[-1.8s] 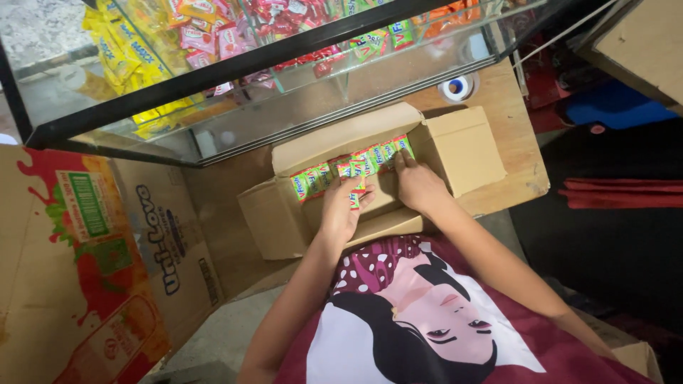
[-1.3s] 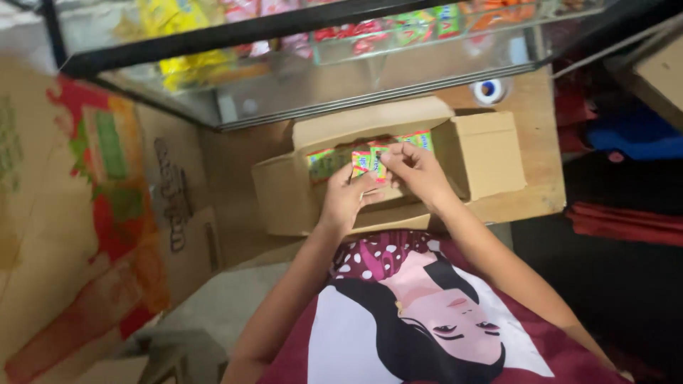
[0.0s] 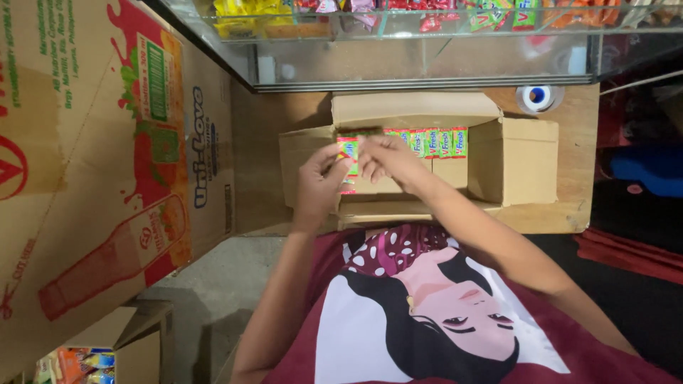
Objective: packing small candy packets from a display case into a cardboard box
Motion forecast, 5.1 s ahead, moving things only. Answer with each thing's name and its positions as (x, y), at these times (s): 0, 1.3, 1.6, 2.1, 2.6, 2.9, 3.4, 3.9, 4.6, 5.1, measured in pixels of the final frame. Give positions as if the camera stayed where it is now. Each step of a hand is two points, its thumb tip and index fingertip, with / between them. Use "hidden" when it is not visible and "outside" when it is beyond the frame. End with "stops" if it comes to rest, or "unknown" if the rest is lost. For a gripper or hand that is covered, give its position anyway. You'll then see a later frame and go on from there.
green V Fresh candy packet: (350, 150) (365, 183) (366, 183) (366, 183) (366, 183) (366, 183) hidden hidden hidden hidden
green V Fresh candy packet: hidden hidden (363, 159) (380, 180) (378, 185) (369, 179) stops
left hand: (346, 160)/(348, 146) (356, 165)/(362, 156) (362, 161)/(366, 149) (361, 156)/(364, 148) (365, 159)/(368, 152) (374, 151)/(377, 143) (408, 133)/(413, 126) (403, 148)/(408, 142) (401, 154)/(407, 151) (403, 150)/(411, 145)
right hand: (360, 150)/(357, 161) (366, 178)/(371, 165) (375, 166)/(368, 158) (383, 178)/(383, 176) (379, 178)/(383, 182) (394, 154)/(399, 164) outside outside outside outside

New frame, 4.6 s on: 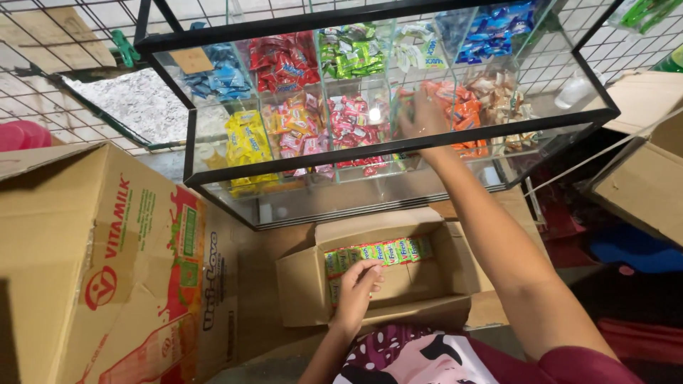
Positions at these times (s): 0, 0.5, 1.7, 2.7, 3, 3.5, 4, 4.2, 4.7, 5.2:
handful of green candy packets: (409, 112) (420, 133) (349, 282) (355, 271) (361, 277) (359, 277) (370, 268) (369, 270) (369, 272) (379, 263)
green V Fresh candy packet: hidden hidden (381, 266) (370, 291) stops
green V Fresh candy packet: hidden hidden hidden hidden (375, 274) (384, 289) stops
green V Fresh candy packet: hidden hidden hidden hidden hidden hidden hidden (390, 258) (393, 282) (394, 285)
left hand: (376, 269)/(381, 266) (375, 266)/(382, 260) (343, 267)/(352, 258) (348, 270)/(350, 267) (368, 272)/(370, 270) (355, 271)/(358, 254) (371, 269)/(371, 256) (367, 264)/(368, 251) (363, 265)/(361, 258) (383, 268)/(383, 253)
right hand: (400, 113)/(410, 103) (418, 140)/(424, 136) (384, 261)/(388, 257) (371, 267)/(371, 265) (375, 269)/(374, 267) (384, 281)/(384, 273) (379, 260)/(378, 260) (393, 259)/(394, 259) (396, 279)/(398, 271) (388, 267)/(387, 261)

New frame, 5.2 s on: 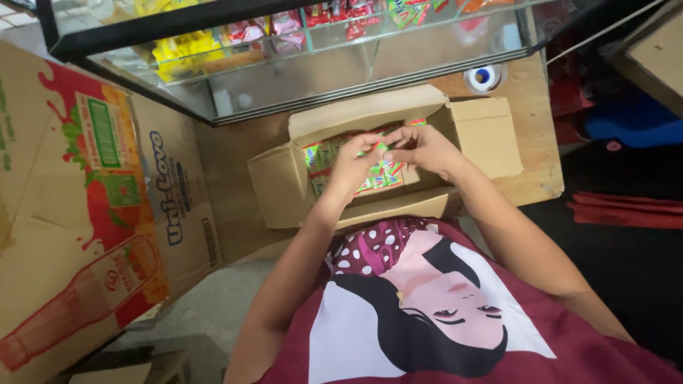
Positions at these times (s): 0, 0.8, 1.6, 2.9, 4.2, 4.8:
green V Fresh candy packet: (385, 150) (407, 168) (410, 171) (407, 170) (413, 170) (413, 170)
handful of green candy packets: hidden hidden hidden hidden outside (398, 126)
left hand: (382, 156)/(382, 139) (380, 156)/(373, 131) (399, 181)/(412, 172) (402, 180)/(399, 174) (401, 160)/(415, 155) (371, 113)/(399, 109)
right hand: (389, 155)/(386, 148) (411, 164)/(418, 152) (427, 157)/(432, 151) (426, 156)/(423, 152) outside (393, 137)/(394, 112)

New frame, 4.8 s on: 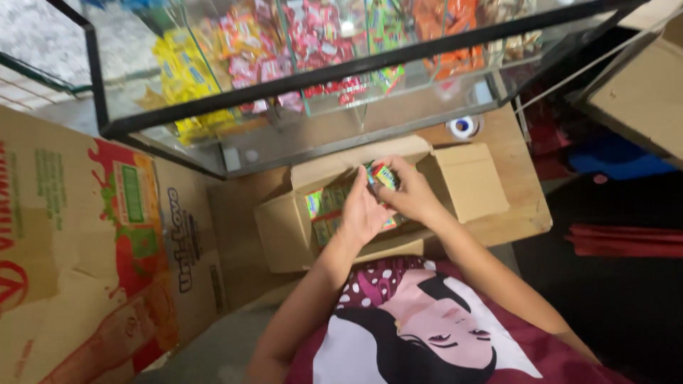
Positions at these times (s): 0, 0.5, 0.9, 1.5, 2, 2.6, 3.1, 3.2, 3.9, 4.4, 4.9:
handful of green candy packets: (383, 177) (378, 204) (381, 198) (371, 203) (371, 203) (344, 202) (345, 207) (347, 205) (305, 231) (310, 228) (336, 228)
green V Fresh candy packet: hidden (388, 196) (402, 190) (394, 180) (394, 181) hidden hidden hidden (416, 214) stops
left hand: (358, 168)/(383, 162) (371, 187)/(383, 186) (385, 188)/(387, 183) (373, 192)/(373, 187) (373, 193)/(372, 188) (342, 192)/(345, 188) (344, 205)/(348, 196) (346, 205)/(349, 195) (303, 229)/(307, 218) (308, 226)/(311, 216) (347, 229)/(341, 212)
right hand: (379, 187)/(379, 166) (385, 201)/(388, 194) (403, 186)/(407, 187) (420, 192)/(415, 193) (407, 190)/(408, 189) (398, 222)/(381, 202) (376, 209)/(379, 205) (366, 207)/(365, 203) (342, 252)/(335, 249) (345, 256)/(339, 254) (362, 225)/(358, 220)

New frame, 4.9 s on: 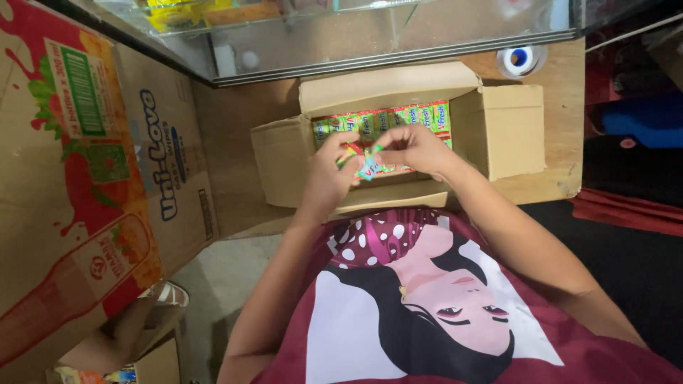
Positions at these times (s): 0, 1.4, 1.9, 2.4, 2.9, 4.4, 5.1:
handful of green candy packets: hidden hidden hidden outside outside (373, 134) (355, 145)
left hand: (363, 161)/(359, 139) (374, 157)/(372, 140) (371, 154)/(369, 140) (363, 150)/(364, 141) (360, 147)/(362, 138) (388, 133)/(389, 128) (355, 139)/(363, 129)
right hand: (380, 158)/(375, 152) (406, 168)/(404, 165) (408, 174)/(408, 168) (450, 19)/(447, 22) outside (389, 150)/(392, 124) (425, 169)/(423, 167)

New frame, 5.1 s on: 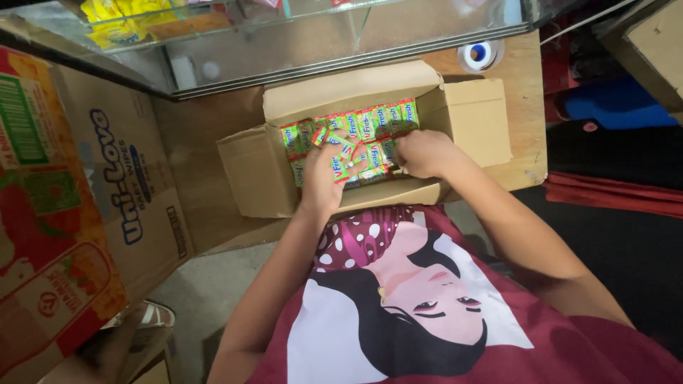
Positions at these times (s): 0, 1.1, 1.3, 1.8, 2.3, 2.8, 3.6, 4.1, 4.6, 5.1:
handful of green candy packets: (337, 150) (371, 95) (406, 26) outside outside stops
left hand: (337, 144)/(344, 134) (376, 98)/(365, 72) (397, 16)/outside outside outside (167, 3)/outside outside outside outside outside
right hand: (409, 167)/(407, 165) (387, 110)/(379, 92) (401, 45)/(392, 30) outside outside (376, 76)/(368, 64) (345, 104)/(336, 99) (347, 109)/(338, 104) stops

